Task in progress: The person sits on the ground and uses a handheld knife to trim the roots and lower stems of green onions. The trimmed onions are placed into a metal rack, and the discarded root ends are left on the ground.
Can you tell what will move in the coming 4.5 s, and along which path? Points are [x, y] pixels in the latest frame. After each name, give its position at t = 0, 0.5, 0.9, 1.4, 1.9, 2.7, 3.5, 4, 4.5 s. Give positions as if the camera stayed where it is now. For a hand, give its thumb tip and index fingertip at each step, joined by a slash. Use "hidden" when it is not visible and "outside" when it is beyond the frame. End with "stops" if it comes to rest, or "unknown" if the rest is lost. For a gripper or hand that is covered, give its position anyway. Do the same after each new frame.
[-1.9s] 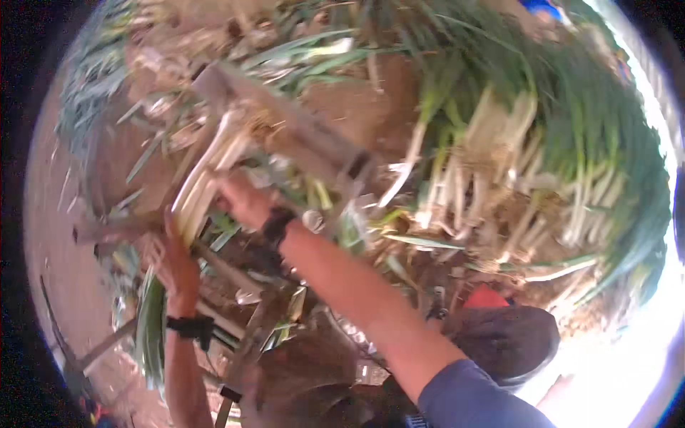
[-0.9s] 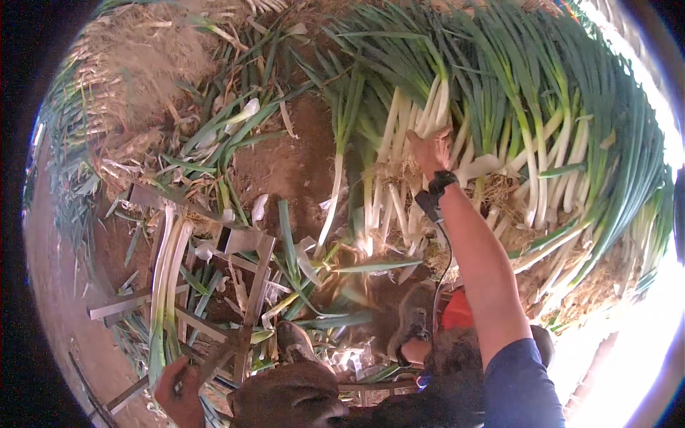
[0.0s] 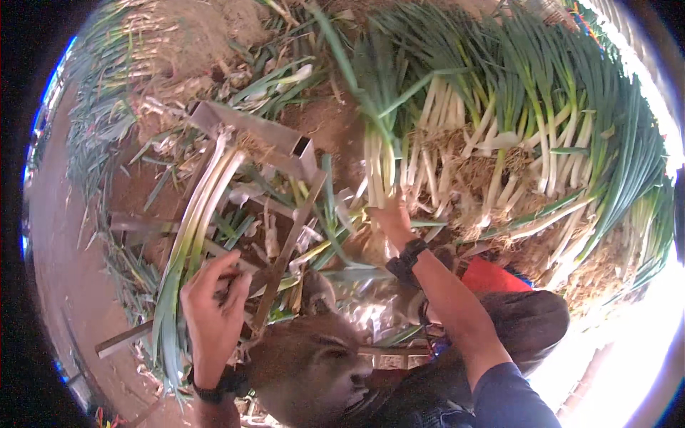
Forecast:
bunch of thin green onions: [379, 144] [353, 185] stops
bunch of thick green onions: [441, 83] [441, 83] [441, 83] [443, 89] [442, 60] [413, 163] [394, 179] [394, 176] [431, 154]
left hand: [243, 279]/[235, 257] [242, 287]/[231, 261] [237, 288]/[227, 273] [235, 291]/[230, 289] [245, 291]/[235, 262] [248, 272]/[236, 246] [248, 278]/[234, 253] [250, 275]/[236, 249] [249, 260]/[236, 238]
right hand: [372, 199]/[383, 190] [373, 207]/[377, 197] [437, 124]/[468, 118] [421, 127]/[453, 114] [448, 124]/[445, 117] [414, 228]/[418, 226] [386, 236]/[391, 235] [395, 245]/[392, 242] [469, 228]/[450, 219]

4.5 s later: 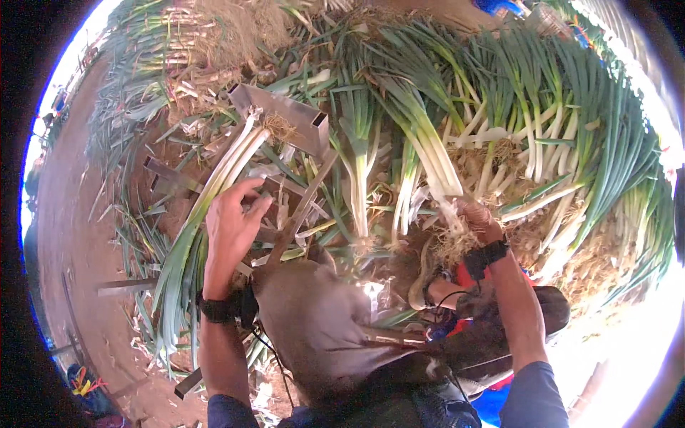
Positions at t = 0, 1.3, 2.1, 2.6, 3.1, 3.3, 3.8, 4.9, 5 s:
bunch of thick green onions: [423, 134] [394, 203] [383, 207] [398, 218] [399, 264] [410, 280] [337, 313] [506, 337] [495, 312]
single green onion: hidden [472, 173] [419, 199] [459, 186] [473, 192] [478, 195] hidden [551, 297] [551, 297]
left hand: [267, 201]/[259, 182] [415, 265]/[407, 259] [401, 257]/[394, 257] [398, 265]/[402, 261] [380, 308]/[388, 299] [387, 318]/[398, 308] [306, 286]/[301, 239] [453, 333]/[470, 284] [454, 331]/[470, 284]
right hand: [458, 200]/[442, 196] [453, 183]/[457, 172] [421, 248]/[421, 233] [475, 244]/[483, 243] [444, 236]/[431, 224] [490, 248]/[470, 237] [420, 305]/[410, 272] [619, 256]/[611, 249] [647, 167]/[645, 166]

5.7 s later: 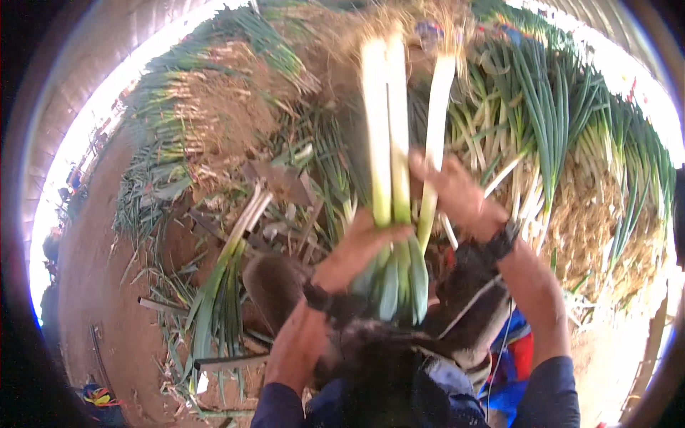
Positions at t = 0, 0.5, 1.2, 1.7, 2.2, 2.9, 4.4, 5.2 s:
bunch of thick green onions: [398, 203] [417, 179] [430, 179] [422, 198] [403, 170] [84, 213] [230, 239] [259, 234]
left hand: [411, 236]/[415, 222] [411, 185]/[408, 171] [445, 211]/[446, 187] [435, 221]/[439, 204] [442, 202]/[389, 142] [91, 191]/[71, 137] [230, 280]/[223, 260] [237, 268]/[235, 252]
right hand: [421, 158]/[401, 151] [437, 111]/[427, 114] [423, 143]/[405, 127] [421, 137]/[399, 145] [376, 89]/[368, 54] [332, 176]/[315, 155] [367, 258]/[367, 246] [421, 243]/[424, 245]

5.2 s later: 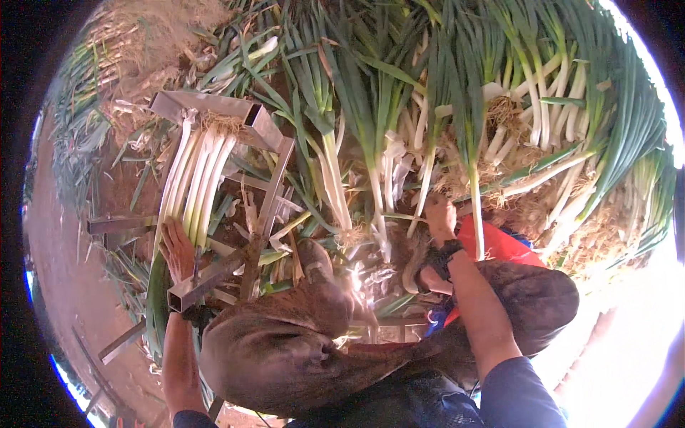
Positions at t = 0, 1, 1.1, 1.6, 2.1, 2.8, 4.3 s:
bunch of long-rooted green onions: [372, 171] [379, 153] [405, 151] [411, 164] [382, 187] [389, 201] [385, 244]
single green onion: [473, 182] [473, 182] [473, 182] [437, 164] [396, 187] hidden hidden
left hand: [181, 242]/[174, 220] [191, 245]/[177, 222] [190, 257]/[180, 233] [151, 284]/[131, 247] [406, 241]/[389, 239] [406, 234]/[403, 235] [410, 288]/[410, 270]
right hand: [427, 200]/[430, 201] [396, 232]/[398, 226] [429, 227]/[434, 215] [415, 243]/[414, 235] [383, 242]/[387, 235] [405, 316]/[410, 309] [432, 302]/[428, 275]

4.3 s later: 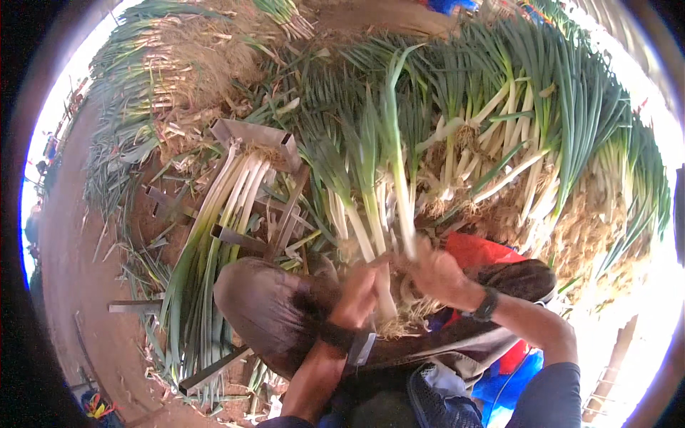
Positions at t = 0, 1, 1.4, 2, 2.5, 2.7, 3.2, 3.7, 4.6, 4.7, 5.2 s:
bunch of long-rooted green onions: [366, 214] [340, 270] [356, 251] [427, 181] [440, 222] [447, 211] [419, 144] hidden hidden hidden hidden
left hand: [390, 257]/[392, 250] [339, 362]/[349, 331] [332, 319]/[353, 311] [454, 235]/[439, 203] [452, 265]/[450, 243] [466, 254]/[464, 223] [478, 196]/[474, 153] unknown
right hand: [409, 269]/[404, 247] [453, 195]/[448, 184] [339, 293]/[326, 256] [523, 133]/[446, 114] [551, 172]/[467, 113] [546, 150]/[483, 110] [601, 87]/outside [432, 64]/[399, 34] [297, 205]/[290, 194] [290, 209]/[280, 196] [260, 226]/[247, 199]

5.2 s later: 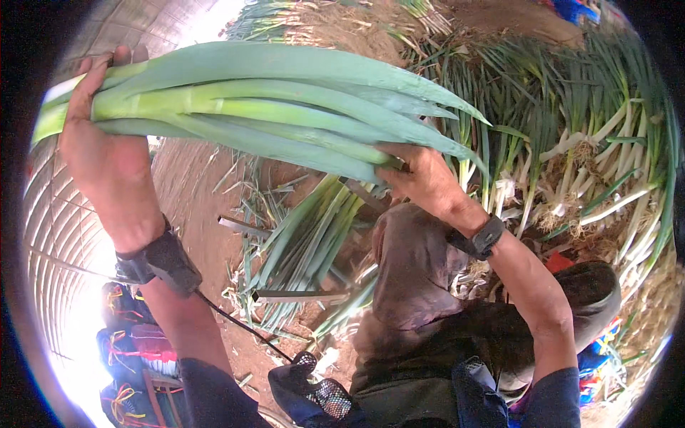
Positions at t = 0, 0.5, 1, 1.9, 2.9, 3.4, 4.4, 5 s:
bunch of long-rooted green onions: [118, 102] [89, 143] [313, 197] [377, 201] [364, 200] [376, 194] stops
single green onion: hidden hidden hidden hidden [484, 203] [484, 203] [484, 202] [471, 209]
single green onion: hidden hidden hidden hidden hidden hidden [551, 157] [483, 204]
left hand: [107, 69]/[100, 60] [71, 105]/[79, 83] [298, 221]/[300, 198] [379, 235]/[369, 211] [368, 232]/[359, 194] [330, 215]/[336, 187] [500, 220]/[497, 219] [481, 223]/[482, 225]
right hand: [381, 175]/[376, 152] [454, 175]/[466, 168] [454, 216]/[457, 216] [371, 181]/[367, 160] [470, 203]/[472, 198] [526, 218]/[536, 217] [538, 204]/[549, 193] [477, 285]/[481, 281]

